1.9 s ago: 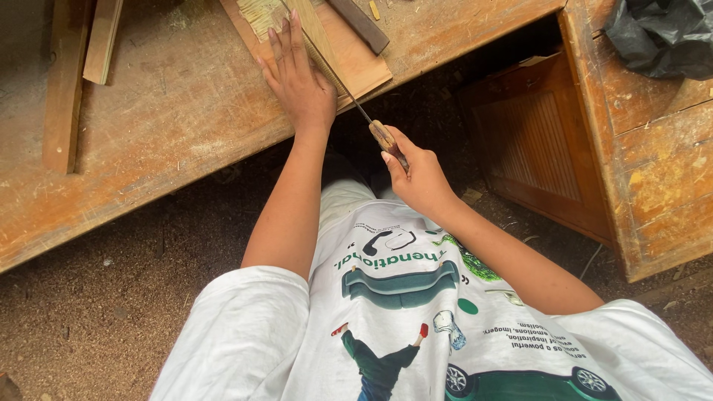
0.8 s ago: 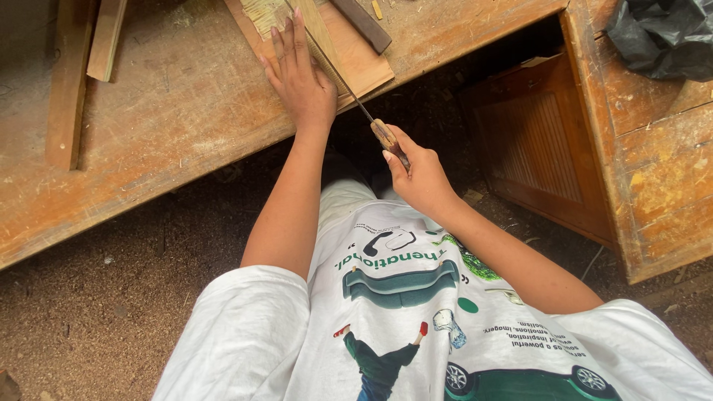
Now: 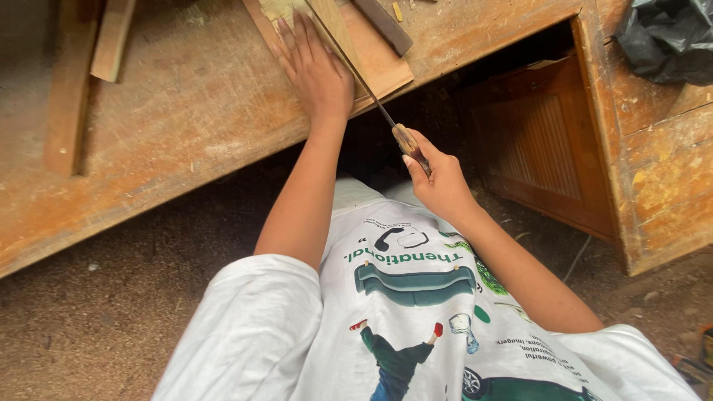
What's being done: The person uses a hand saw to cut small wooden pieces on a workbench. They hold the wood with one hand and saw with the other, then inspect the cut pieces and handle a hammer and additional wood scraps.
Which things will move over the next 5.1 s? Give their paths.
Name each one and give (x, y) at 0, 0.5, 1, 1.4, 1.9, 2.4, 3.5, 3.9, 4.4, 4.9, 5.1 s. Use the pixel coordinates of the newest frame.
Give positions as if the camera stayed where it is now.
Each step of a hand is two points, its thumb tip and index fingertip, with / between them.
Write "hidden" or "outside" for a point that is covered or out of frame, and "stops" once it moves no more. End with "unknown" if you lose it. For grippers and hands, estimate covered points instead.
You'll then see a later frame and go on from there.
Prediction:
hand saw with wooden handle: (370, 94) (368, 107) (368, 105) (363, 104) (364, 102) (355, 89) (354, 89) (349, 93) (349, 99) (407, 83) (414, 82)
thin tapered light wood piece: (336, 45) (341, 62) (344, 63) (337, 61) (339, 58) (333, 55) (327, 57) (323, 56) (322, 53) (315, 54) (316, 70)
left hand: (326, 50)/(304, 16) (322, 57)/(301, 28) (321, 58)/(306, 33) (316, 52)/(296, 21) (317, 51)/(299, 24) (316, 55)/(299, 31) (312, 56)/(286, 21) (308, 48)/(282, 14) (314, 45)/(281, 13) (297, 67)/(294, 1) (295, 107)/(330, 57)
right hand: (406, 161)/(404, 128) (402, 173)/(399, 142) (400, 166)/(396, 136) (398, 162)/(394, 131) (396, 161)/(394, 131) (394, 160)/(391, 132) (397, 157)/(392, 128) (391, 154)/(385, 124) (393, 169)/(387, 136) (440, 176)/(443, 141) (436, 171)/(435, 138)

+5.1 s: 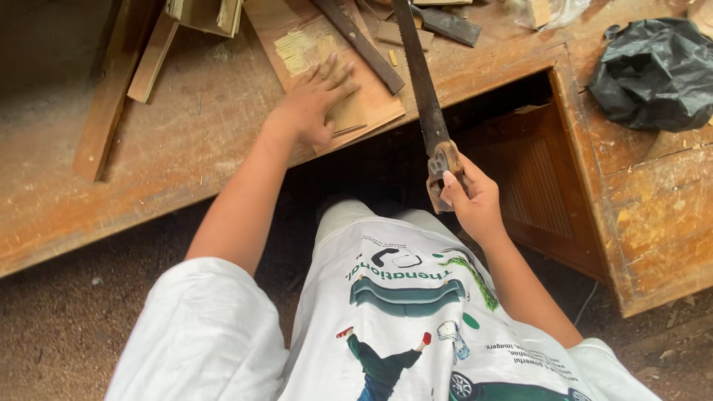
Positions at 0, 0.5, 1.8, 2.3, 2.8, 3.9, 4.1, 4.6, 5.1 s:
hand saw with wooden handle: (427, 102) (375, 114) (344, 124) (340, 117) (337, 107) (346, 119) (343, 116) stops
thin tapered light wood piece: (342, 95) (338, 100) (338, 93) (334, 90) (337, 84) (336, 82) stops
left hand: (322, 125)/(355, 85) (330, 101)/(320, 63) (298, 50)/(277, 28) (295, 44)/(276, 28) (296, 50)/(281, 31) (289, 46)/(269, 20) (292, 44)/(273, 23) unknown
right hand: (446, 178)/(444, 150) (398, 182)/(393, 163) (372, 181)/(374, 160) (368, 171)/(369, 148) (364, 170)/(366, 148) (381, 178)/(382, 156) (383, 176)/(381, 154) (380, 175)/(380, 154) (378, 172)/(377, 151)

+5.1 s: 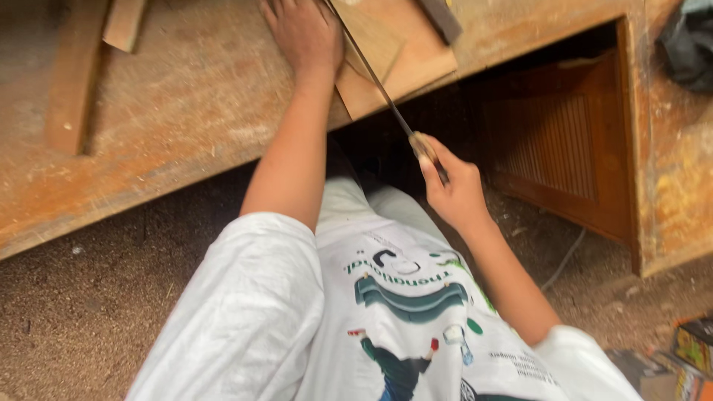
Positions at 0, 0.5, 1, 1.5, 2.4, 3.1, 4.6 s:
hand saw with wooden handle: (385, 96) (387, 111) (380, 96) (392, 98) (409, 105) (396, 65) (366, 150)
thin tapered light wood piece: (361, 51) (360, 51) (361, 36) (351, 58) (358, 74) (345, 69) (324, 107)
right hand: (426, 165)/(425, 140) (422, 170)/(423, 143) (416, 173)/(418, 147) (430, 191)/(427, 167) (429, 202)/(427, 174) (404, 150)/(404, 125) (351, 221)/(361, 196)

